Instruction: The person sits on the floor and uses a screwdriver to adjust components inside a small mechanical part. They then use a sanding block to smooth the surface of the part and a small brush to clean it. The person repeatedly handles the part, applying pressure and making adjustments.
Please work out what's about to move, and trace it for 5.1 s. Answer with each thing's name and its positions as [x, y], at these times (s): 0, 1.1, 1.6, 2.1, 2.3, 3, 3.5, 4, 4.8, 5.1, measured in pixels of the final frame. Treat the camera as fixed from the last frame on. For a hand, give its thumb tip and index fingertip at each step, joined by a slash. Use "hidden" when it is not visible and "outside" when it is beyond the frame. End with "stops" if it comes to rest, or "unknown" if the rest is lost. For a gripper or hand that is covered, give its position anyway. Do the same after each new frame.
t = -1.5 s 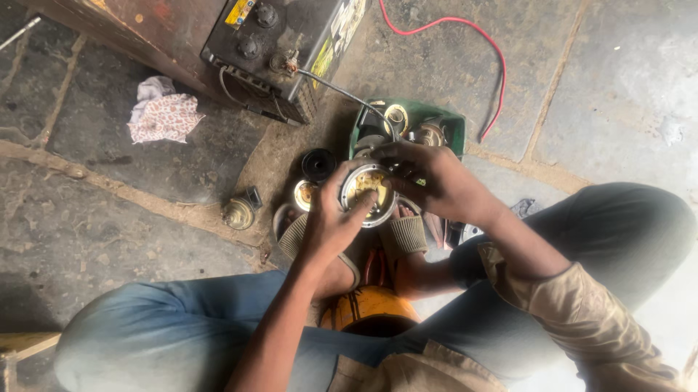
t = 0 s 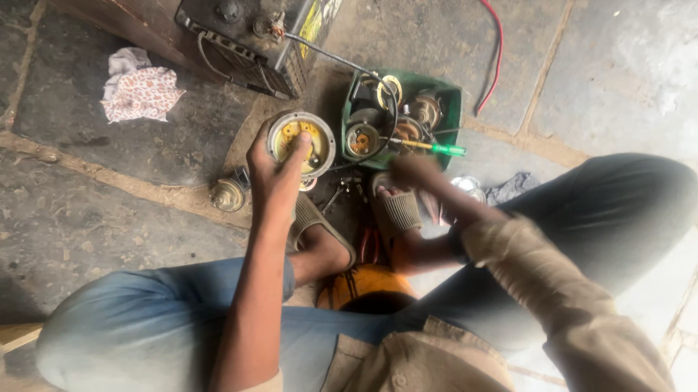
round metal horn housing with yellow interior: [301, 144] [315, 152] [322, 158] stops
green-handled screwdriver: [428, 146] [436, 105] [452, 152] [473, 136] [427, 212] [420, 210] [420, 210] [415, 211] [411, 218] [415, 213]
left hand: [306, 133]/[299, 117] [317, 140]/[316, 128] [326, 148]/[329, 134] [330, 143]/[332, 134] [333, 146]/[332, 138] [327, 146]/[325, 133] [328, 147]/[327, 131] stops
right hand: [397, 176]/[402, 175] [439, 125]/[436, 121] [461, 144]/[480, 57] [428, 156]/[430, 150] [385, 184]/[389, 172] [379, 180]/[373, 168] [379, 184]/[371, 165] [378, 187]/[369, 166] [376, 182]/[370, 173] [373, 181]/[370, 170]

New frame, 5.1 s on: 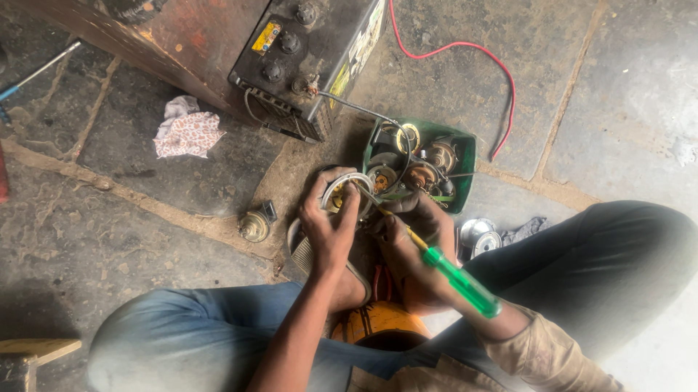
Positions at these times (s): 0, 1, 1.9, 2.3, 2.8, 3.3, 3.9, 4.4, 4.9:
green-handled screwdriver: [429, 254] [426, 254] [446, 226] [448, 223] [448, 228] [450, 231] [435, 245] [425, 252] [421, 255]
right hand: [389, 221]/[387, 211] [389, 223]/[387, 213] [402, 200]/[396, 197] [402, 203]/[401, 204] [405, 200]/[391, 195] [398, 208]/[395, 200] [389, 219]/[388, 201] [384, 223]/[386, 207] [385, 226]/[386, 211]

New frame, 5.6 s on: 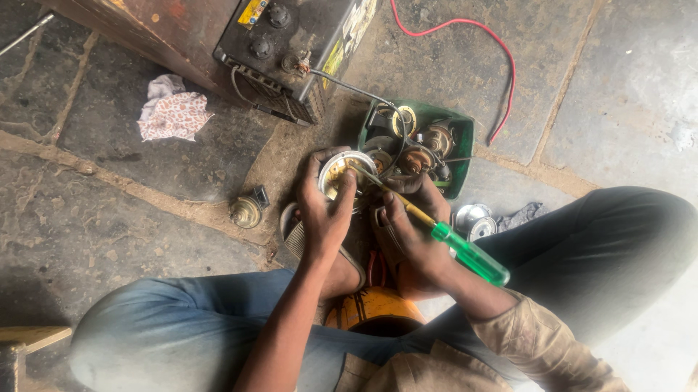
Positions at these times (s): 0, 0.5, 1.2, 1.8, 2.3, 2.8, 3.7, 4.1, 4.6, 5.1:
round metal horn housing with yellow interior: [347, 176] [347, 177] [351, 182] [350, 182] [353, 183] [352, 185] [339, 182] [315, 171] [305, 173] [300, 170]
green-handled screwdriver: [435, 228] [429, 239] [451, 220] [451, 220] [436, 235] [430, 242] [427, 252] [473, 286] [451, 221] [431, 233]
left hand: [351, 174]/[345, 153] [350, 175]/[345, 153] [353, 177]/[347, 157] [351, 179]/[350, 158] [354, 178]/[353, 161] [350, 181]/[349, 165] [336, 179]/[337, 164] [317, 159]/[294, 135] [307, 168]/[300, 154] [303, 167]/[290, 157]
right hand: [388, 198]/[389, 190] [384, 203]/[387, 193] [392, 191]/[394, 188] [391, 194]/[399, 192] [386, 201]/[386, 196] [379, 209]/[382, 201] [367, 208]/[375, 196] [408, 175]/[409, 166] [454, 196]/[444, 187] [414, 214]/[414, 214]

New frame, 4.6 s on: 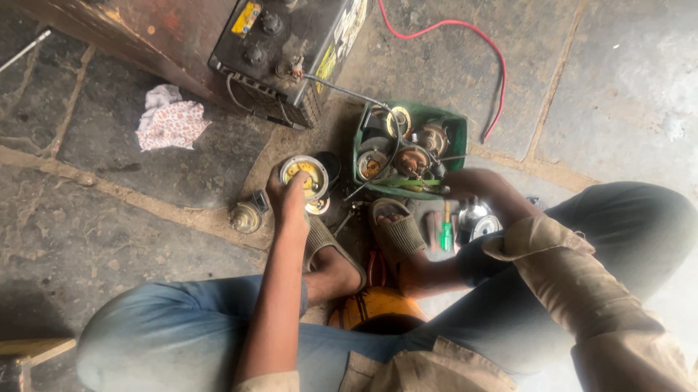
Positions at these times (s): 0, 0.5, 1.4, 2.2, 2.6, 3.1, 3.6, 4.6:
green-handled screwdriver: [447, 216] [430, 234] stops
reddish-brown sanding block: [432, 230] [432, 230] [432, 230] hidden hidden hidden hidden [457, 242]
small metal contact piece: hidden hidden [353, 207] [367, 160] [360, 164] [362, 169] [370, 174] [336, 163]
left hand: [305, 171]/[298, 158] [301, 171]/[288, 161] [294, 173]/[283, 162] [347, 143]/[360, 137] [355, 171]/[350, 148] [356, 176]/[351, 157] [360, 181]/[361, 168] [335, 160]/[332, 152]
right hand: [452, 195]/[442, 186] [413, 214]/[413, 213] [345, 210]/[341, 207] [369, 160]/[369, 149] [366, 170]/[362, 160] [367, 177]/[364, 160] [374, 184]/[377, 166] [438, 217]/[451, 222]

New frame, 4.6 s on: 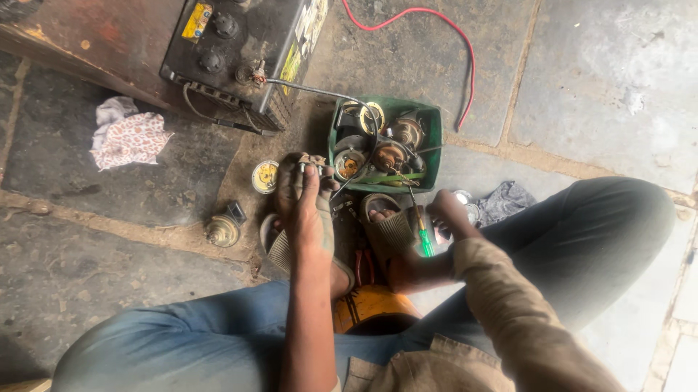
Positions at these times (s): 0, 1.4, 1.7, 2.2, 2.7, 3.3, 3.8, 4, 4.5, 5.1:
reddish-brown sanding block: [441, 230] [393, 185] [374, 147] [354, 139] [365, 147] [371, 141] [356, 167] [356, 171] [353, 159] [344, 181]
small metal contact piece: [312, 169] [342, 175] [339, 180] [333, 168] [341, 170] [339, 174] [343, 175] [340, 174] [338, 167] [329, 166]
left hand: [310, 166]/[306, 158] [340, 184]/[338, 168] [338, 188]/[329, 169] [329, 177]/[325, 166] [338, 171]/[325, 154] [338, 175]/[329, 158] [337, 176]/[325, 158] [337, 175]/[327, 160] [334, 173]/[334, 165] [331, 170]/[335, 169]
right hand: [420, 207]/[433, 211] [412, 207]/[392, 206] [383, 183]/[371, 179] [377, 179]/[363, 171] [387, 168]/[382, 163] [379, 182]/[378, 172] [378, 201]/[361, 196] [377, 202]/[362, 191] [373, 191]/[358, 181] [371, 197]/[355, 188]

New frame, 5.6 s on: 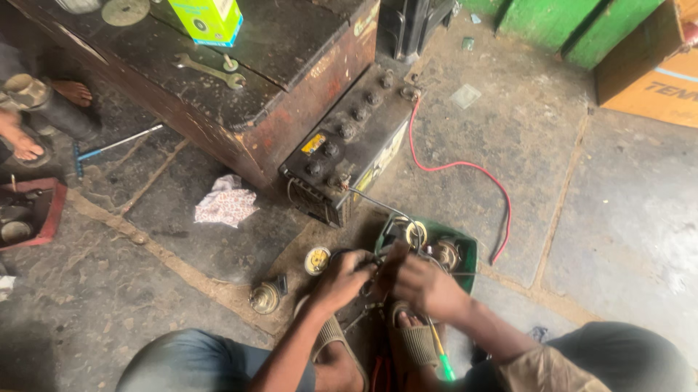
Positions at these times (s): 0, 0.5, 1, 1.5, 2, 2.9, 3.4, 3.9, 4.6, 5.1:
reddish-brown sanding block: [389, 271] [389, 268] [393, 273] [408, 258] [412, 248] [420, 256] [400, 268] [401, 269] [405, 267] [405, 258]
small metal contact piece: [374, 262] [375, 259] [377, 260] [379, 261] [381, 267] [377, 260] [379, 260] [386, 271] [387, 275] [383, 262]
left hand: [374, 265]/[375, 267] [373, 259]/[371, 255] [373, 261]/[369, 252] [377, 261]/[378, 260] [376, 267]/[374, 262] [374, 260]/[376, 252] [381, 270]/[381, 251] [381, 276]/[387, 265] [382, 283]/[390, 272] [379, 266]/[382, 259]
right hand: [404, 290]/[392, 279] [401, 306]/[392, 294] [415, 288]/[408, 284] [423, 281]/[420, 275] [420, 282]/[415, 272] [410, 270]/[408, 262] [398, 301]/[393, 279] [397, 303]/[397, 295] [401, 300]/[401, 290] [405, 300]/[400, 285]

